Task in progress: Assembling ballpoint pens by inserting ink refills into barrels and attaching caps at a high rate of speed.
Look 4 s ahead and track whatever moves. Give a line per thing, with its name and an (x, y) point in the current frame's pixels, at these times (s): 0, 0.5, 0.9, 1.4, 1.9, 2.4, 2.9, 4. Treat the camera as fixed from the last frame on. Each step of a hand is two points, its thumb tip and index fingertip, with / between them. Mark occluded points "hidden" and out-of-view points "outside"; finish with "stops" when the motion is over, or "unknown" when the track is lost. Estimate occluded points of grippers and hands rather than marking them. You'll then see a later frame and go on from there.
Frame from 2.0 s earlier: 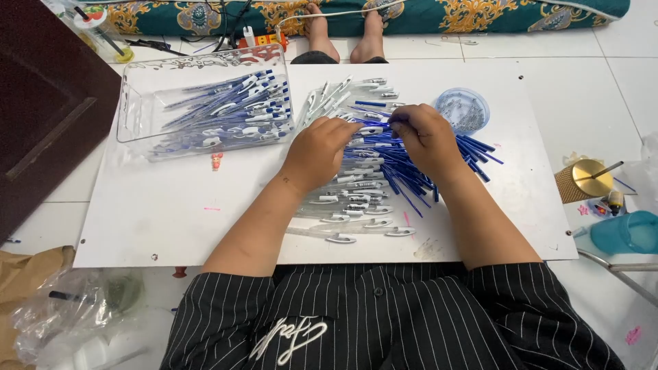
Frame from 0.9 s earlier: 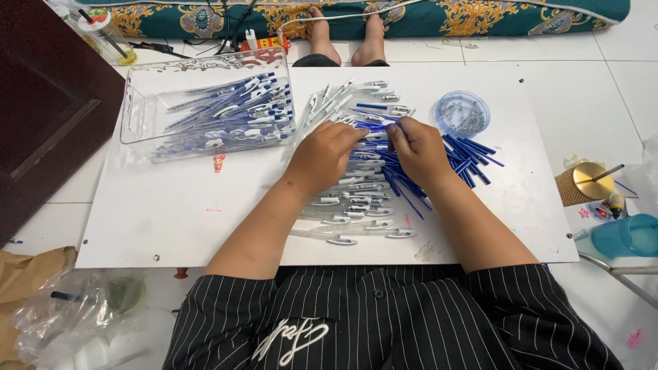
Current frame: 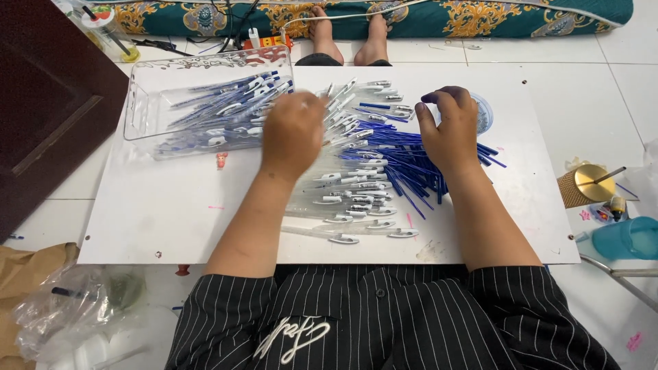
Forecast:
clear pen barrel with white clip: hidden hidden (348, 131) (356, 135) (358, 134) (362, 131) (365, 137) (368, 137)
left hand: (317, 109)/(326, 107) (342, 155)/(347, 146) (338, 152)/(343, 147) (344, 146)/(349, 136) (346, 145)/(352, 135) (349, 141)/(358, 125) (354, 147)/(363, 131) (356, 149)/(365, 134)
right hand: (423, 103)/(427, 99) (436, 109)/(442, 99) (455, 122)/(461, 118) (457, 123)/(461, 119) (458, 128)/(458, 121) (464, 113)/(466, 106) (401, 124)/(397, 117) (387, 141)/(383, 127)

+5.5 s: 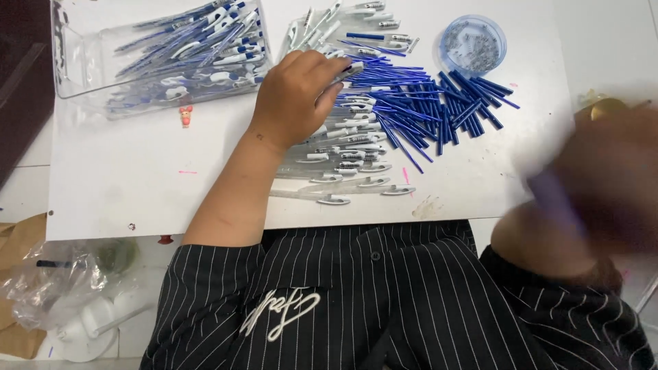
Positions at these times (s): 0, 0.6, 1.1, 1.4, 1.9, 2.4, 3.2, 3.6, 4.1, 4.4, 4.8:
clear pen barrel with white clip: (347, 73) (352, 72) (313, 35) (306, 50) (349, 58) (348, 59) (338, 51) (354, 63) (359, 68) (360, 68) (364, 80)
thin blue ink refill: hidden (404, 77) (423, 43) (439, 15) (410, 34) (393, 48) hidden hidden hidden hidden hidden
dark blue pen plunger cap: hidden hidden hidden hidden hidden hidden (401, 85) (395, 68) (385, 63) (388, 61) (384, 77)
left hand: (337, 82)/(348, 61) (341, 86)/(352, 64) (314, 46)/(323, 27) (292, 33)/(306, 24) (334, 64)/(348, 43) (337, 72)/(346, 47) (333, 64)/(338, 42) (344, 77)/(352, 55) (349, 83)/(356, 60) (347, 83)/(355, 59) (352, 93)/(361, 72)
right hand: (529, 187)/(587, 227) (413, 82)/(412, 71) (474, 14)/(463, 8) (462, 20)/(454, 16) (450, 27)/(438, 26) (418, 42)/(411, 41) (388, 96)/(393, 82) (394, 75)/(395, 65) (398, 64)/(394, 57) (400, 61)/(397, 56) (386, 78)/(382, 74)

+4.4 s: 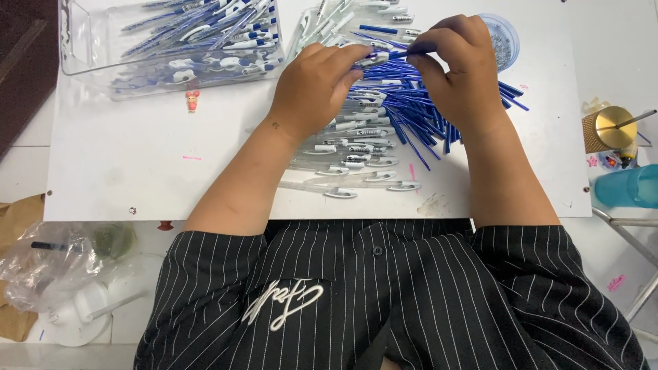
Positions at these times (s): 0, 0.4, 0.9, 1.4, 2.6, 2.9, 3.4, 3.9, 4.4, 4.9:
clear pen barrel with white clip: (372, 60) (376, 73) (376, 68) hidden hidden hidden hidden hidden hidden hidden
dark blue pen plunger cap: (401, 53) (396, 71) (397, 67) hidden hidden hidden hidden hidden hidden hidden
left hand: (358, 74)/(368, 50) (363, 85)/(374, 64) (365, 81)/(372, 61) (231, 12)/(242, 4) (334, 69)/(339, 63) (337, 68)/(339, 60) (340, 68)/(345, 58) (345, 70)/(350, 62) (343, 74)/(351, 68) (338, 67)/(346, 63)
right hand: (414, 54)/(412, 48) (399, 71)/(394, 67) (404, 64)/(402, 60) (467, 29)/(464, 21) (485, 37)/(487, 41) (497, 15)/(496, 34) (488, 38)/(487, 35) (418, 63)/(419, 59) (405, 71)/(403, 63) (414, 76)/(411, 68)

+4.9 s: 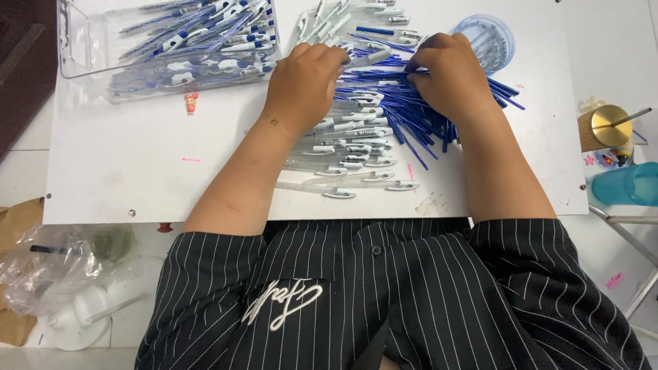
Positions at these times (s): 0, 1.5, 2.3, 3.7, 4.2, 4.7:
clear pen barrel with white clip: (360, 61) (365, 57) (358, 46) (368, 56) (370, 59) (372, 68)
thin blue ink refill: (397, 70) (385, 43) hidden hidden hidden hidden
dark blue pen plunger cap: hidden hidden (424, 44) (405, 49) (402, 56) hidden
left hand: (336, 68)/(344, 64) (328, 74)/(353, 54) (339, 64)/(345, 53) (343, 68)/(352, 57) (342, 70)/(352, 63) (345, 71)/(350, 73)
right hand: (412, 77)/(408, 69) (411, 54)/(420, 5) (430, 37)/(426, 36) (406, 57)/(402, 48) (408, 53)/(401, 72) (405, 50)/(415, 98)

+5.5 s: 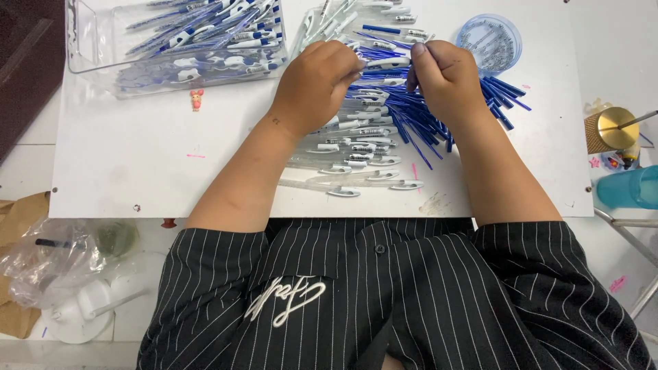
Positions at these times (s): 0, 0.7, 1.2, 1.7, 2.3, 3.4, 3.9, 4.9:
clear pen barrel with white clip: hidden hidden hidden (347, 64) (363, 59) (365, 49) (363, 43) (367, 50)
thin blue ink refill: hidden hidden hidden hidden hidden (408, 66) (415, 32) (406, 46)
left hand: (350, 71)/(357, 72) (222, 14)/outside (315, 73)/(327, 50) (328, 79)/(330, 82) (339, 65)/(343, 67) (345, 65)/(355, 50) (342, 59)/(351, 44) (346, 67)/(359, 48)
right hand: (415, 48)/(413, 82) (468, 17)/(455, 22) (506, 19)/(503, 22) (476, 42)/(482, 37) (429, 44)/(426, 37) (420, 67)/(419, 63) (453, 24)/(442, 23) (442, 68)/(448, 73)

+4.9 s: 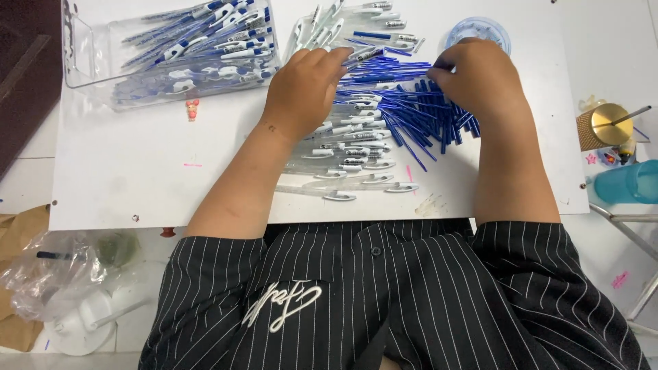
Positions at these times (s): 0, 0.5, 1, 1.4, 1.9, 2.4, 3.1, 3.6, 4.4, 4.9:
clear pen barrel with white clip: (357, 56) (362, 58) (370, 70) (369, 63) (370, 72) (368, 64) (367, 59) (372, 71) (200, 19) (202, 33)
dark blue pen plunger cap: (440, 72) (420, 49) (397, 69) (399, 58) (393, 70) (396, 61) (396, 55) hidden hidden hidden
left hand: (336, 72)/(349, 53) (343, 76)/(353, 56) (347, 82)/(361, 65) (349, 79)/(360, 58) (351, 83)/(362, 68) (346, 78)/(356, 62) (347, 77)/(357, 55) (352, 83)/(361, 68) (269, 16)/outside (296, 90)/(309, 98)
right hand: (432, 70)/(437, 75) (419, 51)/(421, 53) (395, 71)/(399, 63) (403, 59)/(407, 44) (395, 67)/(404, 84) (402, 61)/(402, 59) (403, 55)/(399, 51) (401, 58)/(398, 84) (445, 24)/(439, 17) (498, 22)/(496, 20)

